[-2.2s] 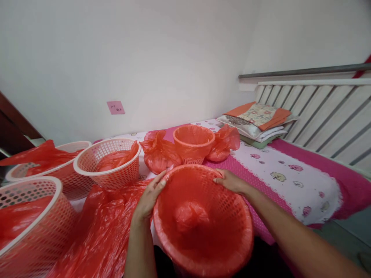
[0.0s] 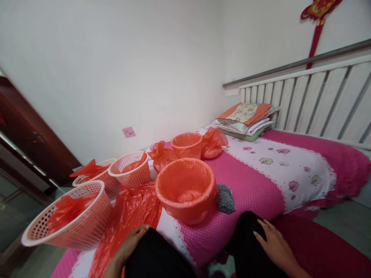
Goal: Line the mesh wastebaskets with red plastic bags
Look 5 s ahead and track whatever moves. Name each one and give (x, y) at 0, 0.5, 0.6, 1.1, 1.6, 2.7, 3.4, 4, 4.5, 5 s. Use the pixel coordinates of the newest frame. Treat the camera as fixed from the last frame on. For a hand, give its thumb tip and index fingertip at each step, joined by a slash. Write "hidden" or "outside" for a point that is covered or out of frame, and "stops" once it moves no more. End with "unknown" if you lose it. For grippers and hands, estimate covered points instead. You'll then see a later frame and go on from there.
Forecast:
mesh wastebasket lined with a red plastic bag: (186, 190) (186, 190) (186, 190) (181, 185) (175, 187) (177, 189) (185, 189) (181, 187) (179, 191) (177, 195)
right hand: (256, 229)/(257, 220) (255, 229)/(255, 220) (255, 229)/(255, 220) (255, 230)/(254, 221) (212, 195)/(211, 198) (206, 180)/(206, 182) (214, 179)/(213, 179) (212, 187)/(216, 190) (209, 201)/(210, 203) (209, 194)/(209, 197)

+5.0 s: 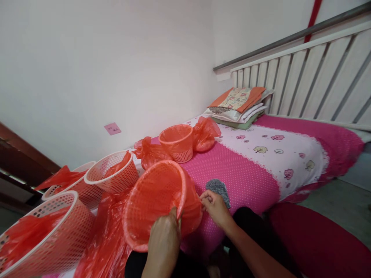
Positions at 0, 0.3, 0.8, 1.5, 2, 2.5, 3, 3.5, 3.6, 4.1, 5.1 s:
mesh wastebasket lined with a red plastic bag: (162, 204) (162, 205) (161, 204) (163, 200) (163, 200) (162, 201) (171, 201) (165, 203) (163, 204) (158, 201) (159, 203)
left hand: (174, 216)/(173, 213) (172, 220)/(172, 218) (172, 218)/(171, 219) (176, 212)/(176, 218) (174, 211)/(173, 218) (171, 213)/(169, 227) (175, 224)/(176, 233) (182, 239)/(171, 202) (194, 226)/(183, 197) (173, 201)/(170, 210) (171, 209)/(169, 220)
right hand: (200, 198)/(200, 201) (195, 198)/(199, 203) (194, 198)/(199, 202) (205, 185)/(204, 183) (199, 200)/(201, 201) (204, 193)/(206, 192) (204, 185)/(205, 182) (194, 193)/(198, 191) (189, 195)/(194, 194) (190, 200)/(189, 205) (197, 196)/(198, 196)

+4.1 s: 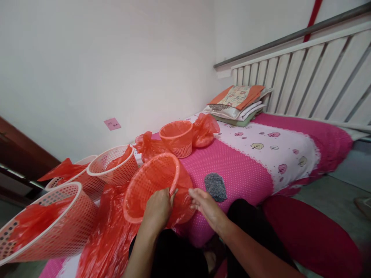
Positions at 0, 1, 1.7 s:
mesh wastebasket lined with a red plastic bag: (160, 190) (161, 192) (172, 189)
left hand: (174, 191)/(171, 199) (173, 198)/(171, 208) (180, 206)/(180, 213)
right hand: (191, 189)/(189, 194) (197, 186)/(198, 187) (202, 176)/(204, 185)

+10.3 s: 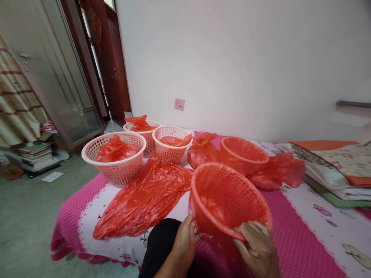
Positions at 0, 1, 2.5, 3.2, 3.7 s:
left hand: (194, 211)/(198, 216) (183, 191)/(183, 190) (183, 196)/(182, 194) (200, 232)/(200, 233) (205, 237)/(205, 242)

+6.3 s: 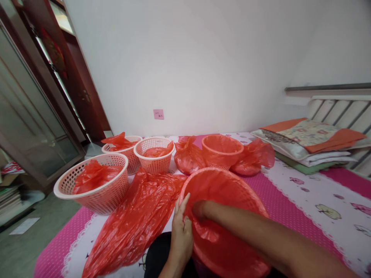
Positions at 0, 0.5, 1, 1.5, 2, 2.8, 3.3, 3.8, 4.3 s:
mesh wastebasket lined with a red plastic bag: (224, 222) (231, 227) (229, 229) (227, 228) (222, 222) (224, 220) (224, 219) (223, 219) (221, 218)
right hand: (190, 224)/(194, 222) (194, 182)/(191, 176) (209, 165)/(206, 158) (214, 174)/(214, 176) (236, 166)/(236, 174) (223, 169)/(226, 170) (211, 174)/(215, 173) (236, 165)/(239, 174) (232, 185)/(233, 187)

